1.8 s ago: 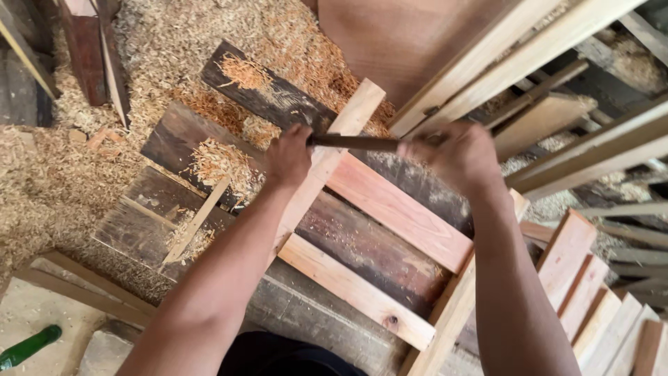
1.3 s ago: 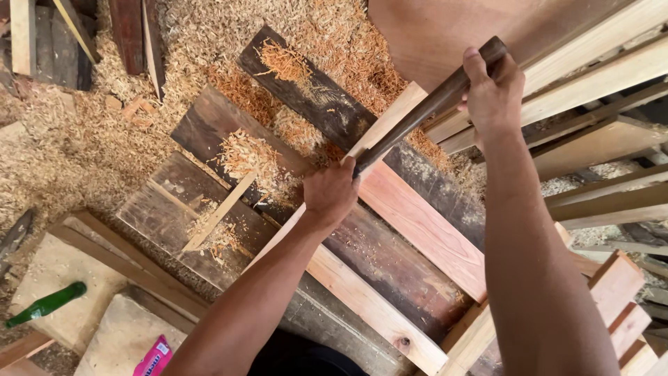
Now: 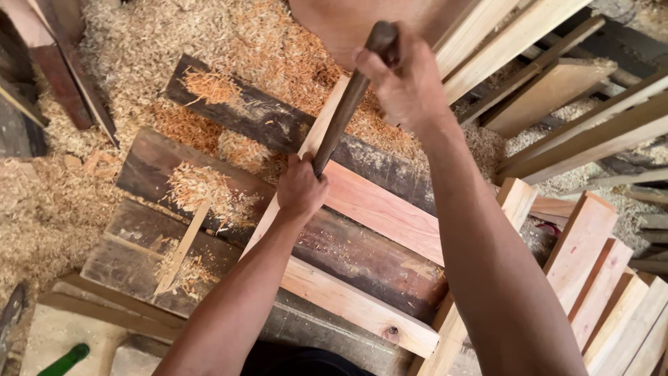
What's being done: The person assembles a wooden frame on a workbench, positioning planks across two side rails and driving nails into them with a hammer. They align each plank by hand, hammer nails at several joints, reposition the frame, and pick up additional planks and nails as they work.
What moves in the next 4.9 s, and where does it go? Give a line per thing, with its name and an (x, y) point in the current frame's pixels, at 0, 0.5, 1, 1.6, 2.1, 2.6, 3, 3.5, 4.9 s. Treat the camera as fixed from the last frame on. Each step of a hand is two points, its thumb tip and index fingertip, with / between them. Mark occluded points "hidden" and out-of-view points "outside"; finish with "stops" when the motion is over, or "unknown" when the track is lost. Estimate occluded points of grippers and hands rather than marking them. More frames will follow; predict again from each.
claw hammer: (348, 104) (342, 142) (327, 158) (333, 170) (286, 263) (329, 268) (377, 337) outside outside
wooden frame: (371, 251) (371, 259) (376, 253) (371, 256) (374, 244) (376, 237) (361, 238) stops
small metal nail: hidden hidden hidden hidden hidden hidden hidden (468, 298) outside
left hand: (321, 173)/(310, 166) (330, 174)/(312, 158) (326, 176)/(319, 160) (331, 171)/(326, 166) (320, 170)/(310, 158) (295, 153)/(310, 169) (405, 238)/(407, 234) (458, 314)/(464, 292) outside
right hand: (361, 56)/(374, 48) (315, 145)/(334, 138) (321, 65)/(309, 114) (340, 107)/(345, 145) (278, 201)/(278, 181) (344, 276)/(340, 244) (366, 308)/(370, 280) (461, 354)/(463, 351) outside

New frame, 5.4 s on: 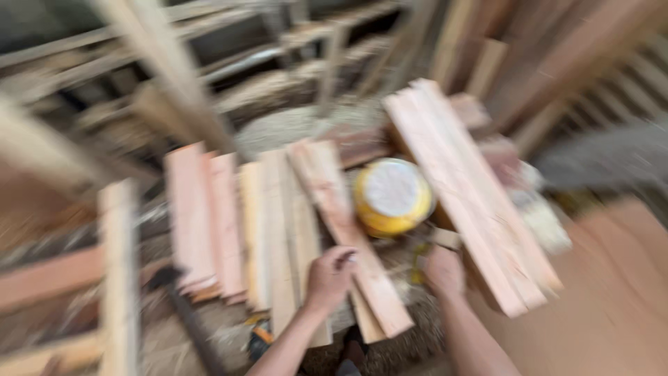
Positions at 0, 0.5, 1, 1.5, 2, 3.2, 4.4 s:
claw hammer: (188, 319) (188, 319) (188, 319) (236, 291) (102, 310) outside (48, 338)
wooden frame: (52, 308) (52, 308) (52, 308) (52, 308) (52, 308) (79, 323) (82, 315)
small metal nail: (348, 257) (305, 260) (205, 279) (63, 308) (9, 309) (8, 292) hidden
left hand: (354, 259)/(355, 251) (307, 262)/(313, 254) (197, 290)/(209, 279) (66, 310)/(68, 307) (9, 309)/(12, 308) (3, 297)/(4, 289) (1, 337)/outside
right hand: (426, 247)/(432, 241) (381, 249)/(391, 250) (209, 288)/(211, 292) (234, 307)/(254, 292) (105, 325)/(122, 315) outside (46, 349)/(54, 340)

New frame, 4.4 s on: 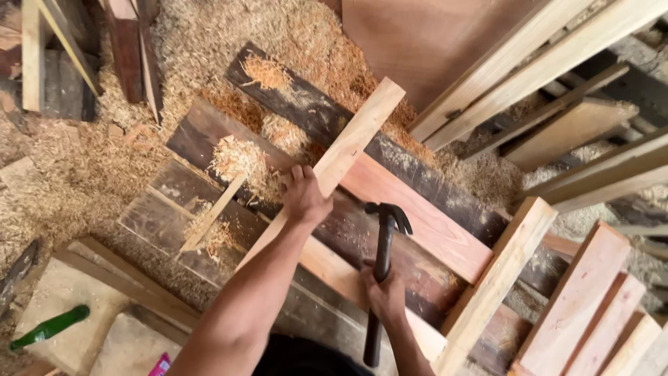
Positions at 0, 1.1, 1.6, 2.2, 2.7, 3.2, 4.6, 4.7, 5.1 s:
claw hammer: (382, 266) (346, 122) (391, 186) (397, 195) (459, 201) (479, 209) (407, 274) (428, 287) (481, 319)
wooden frame: (388, 251) (380, 252) (384, 253) (378, 242) (380, 247) (379, 252) stops
left hand: (330, 204)/(307, 174) (357, 196)/(307, 175) (353, 194)/(295, 166) (347, 177)/(289, 152) (355, 192)/(303, 168) (352, 195)/(308, 179) (336, 213)/(317, 177) (342, 224)/(328, 188) (360, 326)/(373, 278)
right hand: (367, 267)/(369, 259) (333, 132)/(343, 126) (375, 207)/(386, 203) (389, 210)/(389, 210) (427, 201)/(422, 197) (490, 204)/(467, 209) (394, 282)/(396, 294) (411, 291)/(411, 298) (474, 307)/(479, 305)

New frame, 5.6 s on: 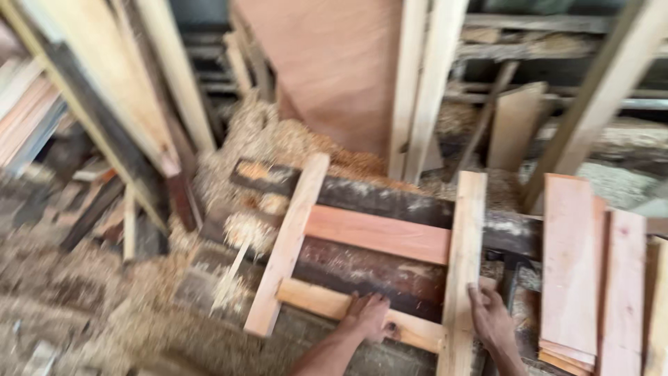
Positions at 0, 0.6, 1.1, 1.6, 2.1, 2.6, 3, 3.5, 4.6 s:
claw hammer: (507, 292) (509, 296) (525, 299) (456, 213) stops
wooden frame: (367, 272) (368, 272) (366, 278) (373, 283) (374, 277) (361, 265) (377, 237) (360, 245) (358, 254)
left hand: (377, 341)/(383, 304) (329, 253)/(327, 240) (345, 246)/(340, 232) (357, 272)/(365, 225) (363, 254)/(360, 220) (369, 230)/(351, 209) (373, 205)/(345, 183) (358, 220)/(332, 207) (318, 287)/(350, 251)
right hand: (469, 290)/(486, 293) (506, 296)/(546, 301) (527, 324)/(544, 337) (429, 266)/(445, 244) (396, 231)/(423, 247) (392, 214)/(429, 229) (397, 195)/(443, 206) (385, 222)/(427, 227) (385, 311)/(382, 251)

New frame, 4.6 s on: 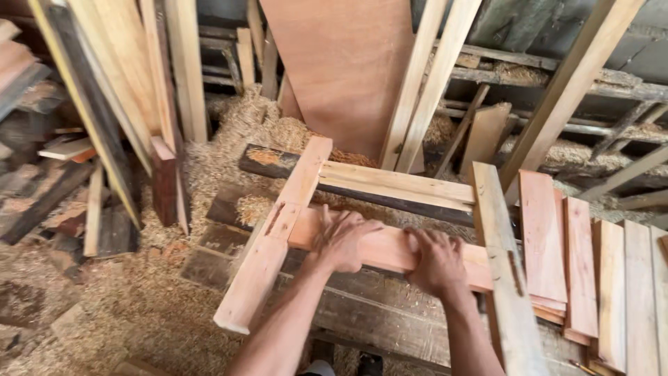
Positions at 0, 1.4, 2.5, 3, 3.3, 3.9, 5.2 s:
claw hammer: (471, 189) (471, 189) (491, 287) (416, 258) (333, 222) (277, 228) (312, 224)
wooden frame: (386, 225) (361, 260) (361, 260) (361, 260) (366, 247) stops
left hand: (349, 255)/(378, 223) (433, 313)/(416, 281) (464, 314)/(428, 269) (371, 258)/(342, 243) (318, 258)/(262, 263) (325, 262)/(282, 275) (323, 261)/(279, 262)
right hand: (408, 275)/(407, 223) (473, 290)/(491, 287) (491, 340)/(489, 336) (438, 292)/(441, 282) (349, 232)/(351, 223) (295, 233)/(291, 226) (343, 246)/(347, 251)

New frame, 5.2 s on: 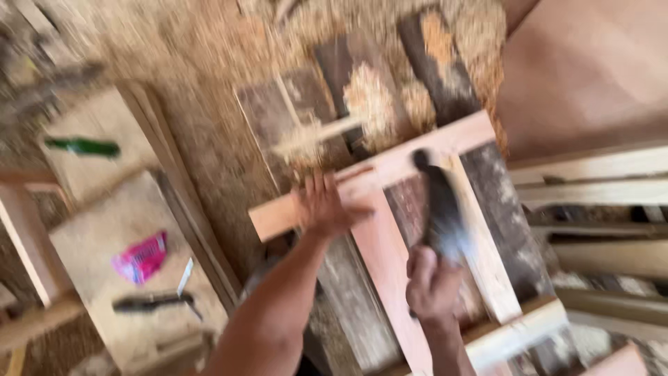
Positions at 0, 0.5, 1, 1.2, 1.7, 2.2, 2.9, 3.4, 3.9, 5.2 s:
claw hammer: (436, 230) (402, 239) (401, 244) (431, 249) (372, 254) (395, 239) (397, 341) outside outside outside
wooden frame: (428, 256) (424, 255) (430, 261) (427, 260) (432, 259) (432, 255) (424, 254) (421, 259) (418, 265) (415, 261)
left hand: (378, 217)/(338, 169) (377, 214)/(333, 177) (374, 222)/(327, 161) (365, 228)/(317, 178) (366, 226)/(316, 175) (370, 211)/(317, 159) (375, 238)/(373, 196) outside/(444, 315) outside/(435, 314) outside/(431, 313)
right hand: (417, 245)/(413, 247) (404, 235)/(405, 235) (407, 234)/(396, 248) (437, 243)/(410, 253) (426, 253)/(410, 253) (380, 249)/(393, 238) (403, 331)/(386, 344) outside outside outside

